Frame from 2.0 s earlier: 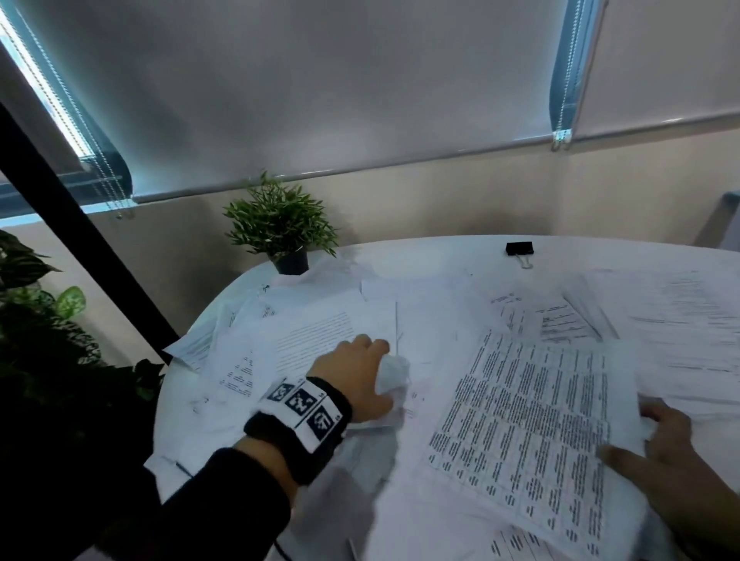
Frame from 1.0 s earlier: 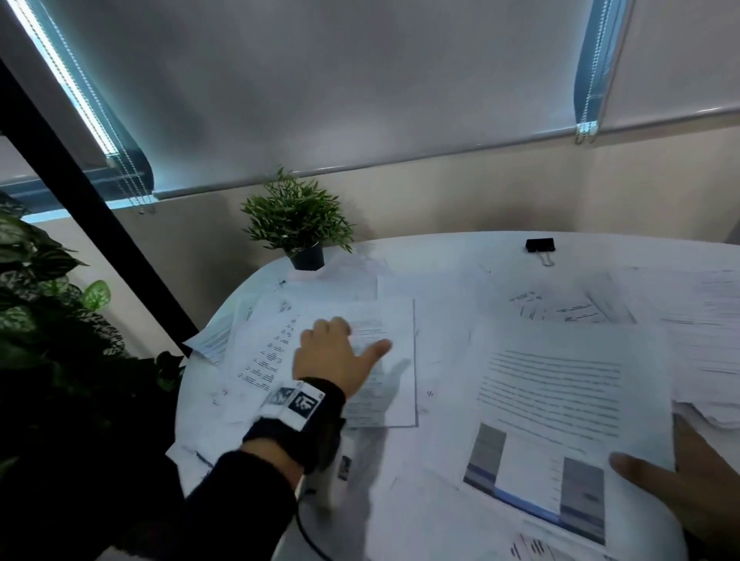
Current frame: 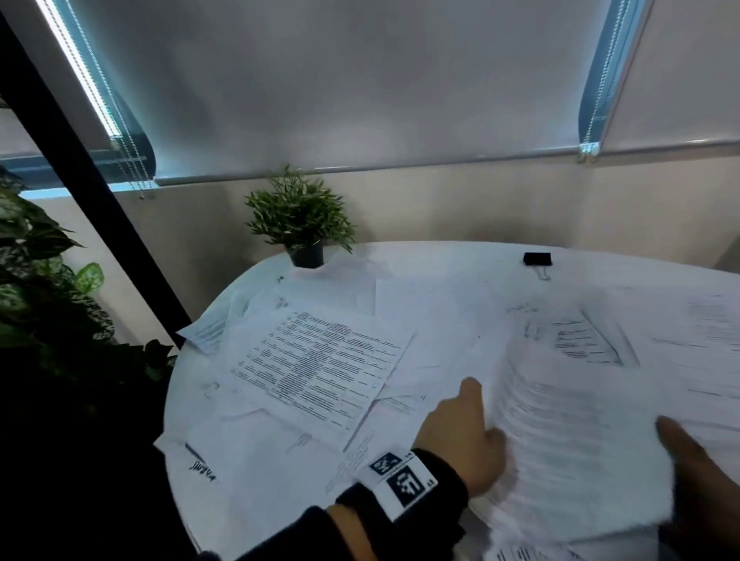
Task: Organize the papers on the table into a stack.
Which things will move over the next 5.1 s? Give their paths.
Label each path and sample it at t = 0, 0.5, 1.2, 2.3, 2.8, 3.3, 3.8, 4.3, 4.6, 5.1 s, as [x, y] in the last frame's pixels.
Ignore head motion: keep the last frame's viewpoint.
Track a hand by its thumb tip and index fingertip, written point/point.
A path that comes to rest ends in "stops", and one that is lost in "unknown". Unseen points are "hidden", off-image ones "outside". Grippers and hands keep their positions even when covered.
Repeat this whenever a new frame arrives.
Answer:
stack of printed papers: [572, 463] [545, 460] [549, 473] hidden [604, 376] [739, 321] [730, 351] outside stops
sheet of dense text: [572, 440] [546, 456] [549, 477] hidden hidden hidden hidden hidden hidden hidden
sheet with printed table: [314, 364] [320, 355] [432, 322] hidden [596, 380] [739, 321] [729, 351] outside stops
thin bunch of sheets with tables: [428, 318] [428, 318] [428, 318] [428, 318] [428, 318] [428, 318] [447, 318] [452, 310] [543, 341] [557, 312]
left hand: [509, 424]/[484, 405] [367, 392]/[360, 373] [406, 325]/[411, 316] unknown
right hand: [669, 425]/[598, 407] [608, 480]/[621, 424] [595, 469]/[586, 448] unknown

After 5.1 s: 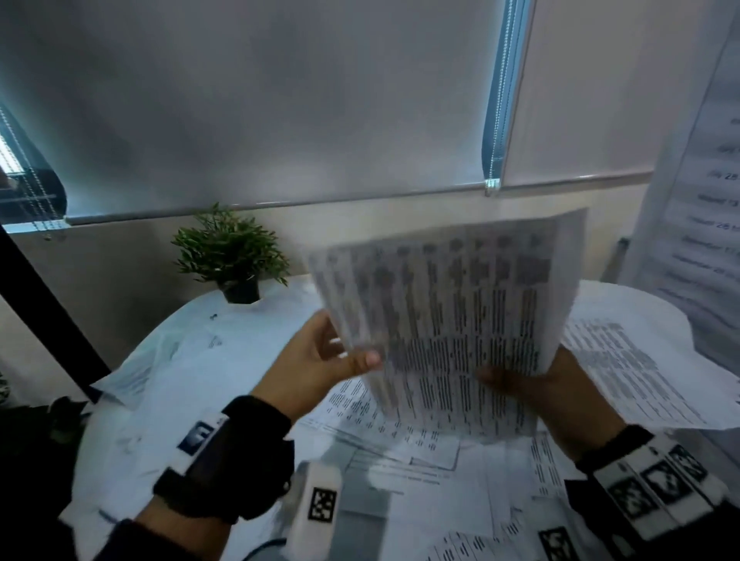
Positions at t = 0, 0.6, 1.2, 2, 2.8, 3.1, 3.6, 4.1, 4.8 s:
thin bunch of sheets with tables: [451, 330] [430, 327] [454, 362] [610, 329] [613, 370] stops
thin bunch of sheets with tables: [358, 411] [358, 411] [358, 411] [358, 411] [413, 378] [435, 412] [446, 363] [425, 421] [424, 375]
left hand: [385, 356]/[358, 310] [360, 348]/[366, 319] [381, 380]/[387, 348] [359, 410]/[352, 384] [372, 423]/[382, 419] [471, 513]/[464, 498] [376, 383]/[335, 364] [397, 410]/[349, 387] [376, 377]/[368, 349]
right hand: [473, 377]/[479, 328] [515, 417]/[505, 380] [512, 411]/[507, 370] [688, 370]/[698, 381] [483, 409]/[482, 392] [481, 423]/[485, 380] [507, 398]/[545, 321] [486, 411]/[474, 390] [522, 371]/[514, 336]

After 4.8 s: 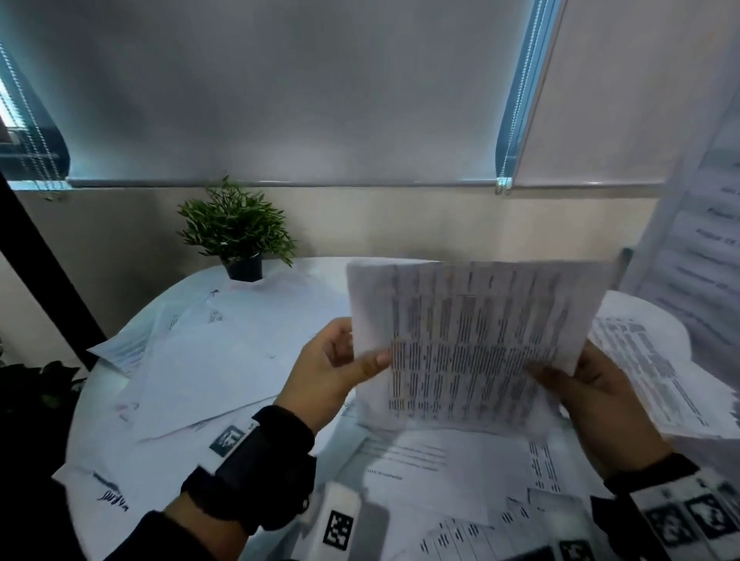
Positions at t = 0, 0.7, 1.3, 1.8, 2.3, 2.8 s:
thin bunch of sheets with tables: [468, 347] [614, 329] [608, 359] [614, 355] stops
sheet with printed table: [515, 366] [515, 366] [463, 375] [432, 348] [422, 372] hidden
left hand: [385, 360]/[378, 333] [389, 406]/[380, 389] [437, 400]/[381, 402] [349, 348]/[347, 319] [355, 323]/[393, 317] [383, 363]/[365, 363]
right hand: [534, 364]/[526, 330] [669, 368]/[707, 344] [569, 408]/[559, 399] [564, 422]/[561, 395] [454, 393]/[478, 299] unknown

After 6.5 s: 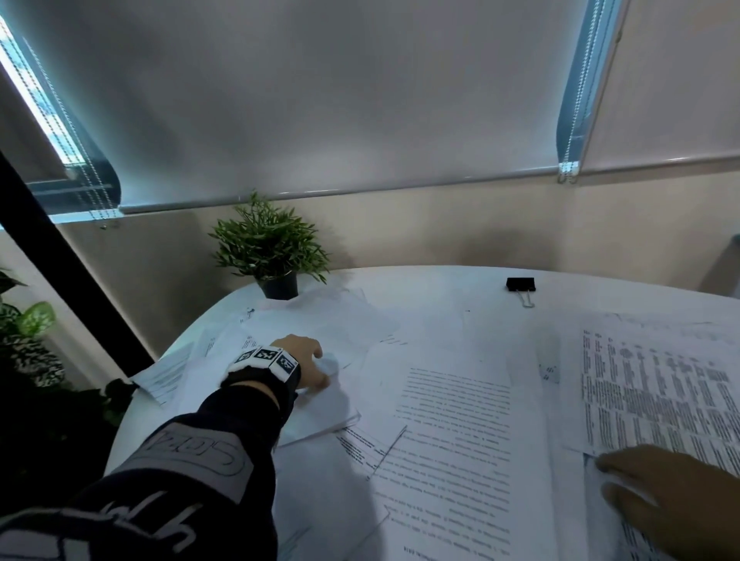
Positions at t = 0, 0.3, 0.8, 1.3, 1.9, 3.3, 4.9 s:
sheet with printed table: [324, 330] [325, 329] [348, 302] [450, 459] [477, 532] hidden hidden
sheet with contents list: [312, 405] [312, 405] [312, 405] [312, 405] [277, 381] outside hidden
title page sheet: hidden hidden hidden hidden [263, 534] [263, 534] [248, 493]
left hand: [327, 379]/[319, 354] [316, 362]/[312, 361] [298, 314]/[321, 328] [295, 320]/[301, 291] [277, 446]/[301, 396] [370, 457]/[399, 483] outside
right hand: [637, 478]/[566, 455] [629, 504]/[579, 462] [491, 443]/[610, 289] [532, 431]/[548, 398] [559, 542]/[542, 508] outside/[525, 515] [412, 545]/[405, 513]

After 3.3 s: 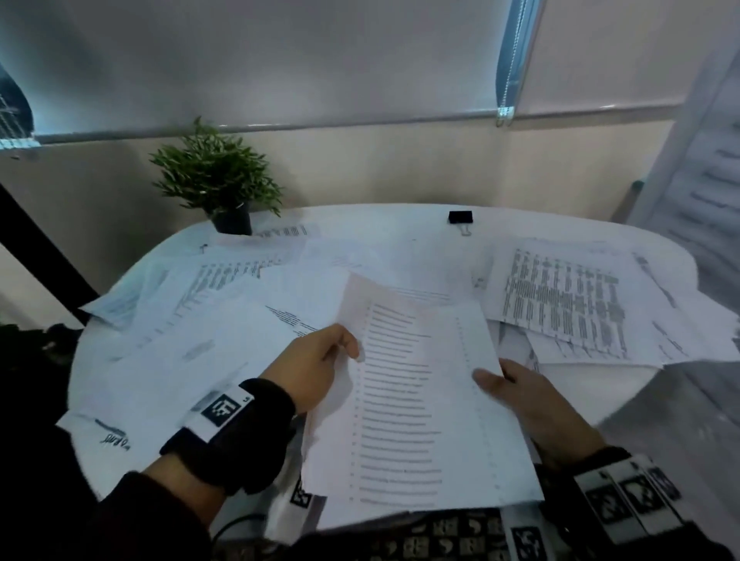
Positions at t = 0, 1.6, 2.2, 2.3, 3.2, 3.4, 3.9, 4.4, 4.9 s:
title page sheet: [202, 353] [196, 388] [213, 367] [178, 346] [39, 477] [60, 468] hidden hidden hidden
sheet with printed table: hidden hidden hidden hidden [267, 348] [276, 236] [96, 496] [114, 483] [115, 494]
sheet with printed table: hidden hidden hidden hidden hidden [50, 389] [50, 389] [203, 349] [62, 380]
left hand: [329, 345]/[354, 358] [202, 490]/[219, 454] [149, 490]/[145, 465] [89, 466]/[65, 462] [6, 534]/[1, 502] [25, 528]/[6, 487] outside/[32, 477] [59, 508]/outside outside/[48, 472]
right hand: [479, 378]/[451, 368] [364, 374]/[359, 361] [285, 342]/[271, 297] [262, 321]/[242, 272] [310, 327]/[325, 288] [321, 236]/[328, 233] [164, 423]/[189, 417] [270, 345]/[292, 300] [223, 371]/[217, 349]

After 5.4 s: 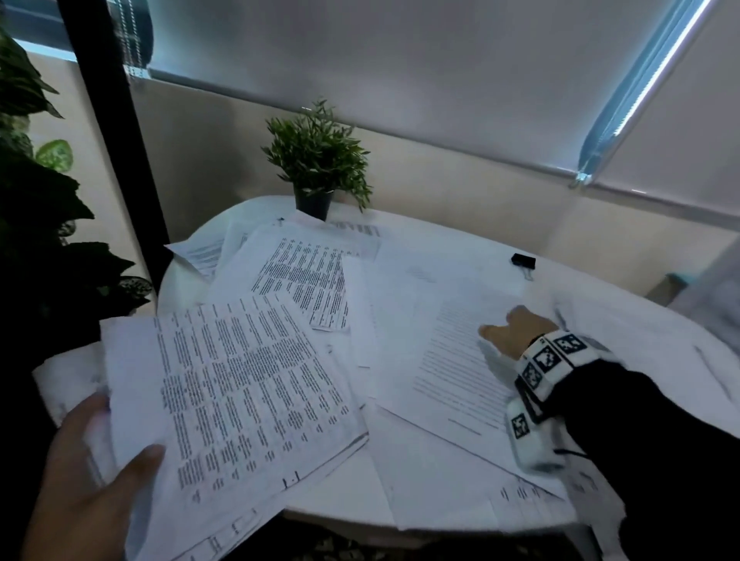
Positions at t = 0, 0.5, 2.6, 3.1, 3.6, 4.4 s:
sheet with printed table: [255, 361] [248, 403] hidden hidden hidden hidden
sheet of text with heading: [462, 370] [461, 354] hidden hidden hidden hidden
sheet with grid form: hidden hidden [466, 359] [299, 384] [269, 416] [280, 518]
sheet with short list: hidden hidden [374, 316] [392, 319] [410, 322] [293, 391]
right hand: [476, 324]/[505, 319] [525, 342]/[540, 328] [517, 339]/[541, 318] [352, 323]/[352, 311] [425, 343]/[465, 306] [370, 369]/[360, 360]

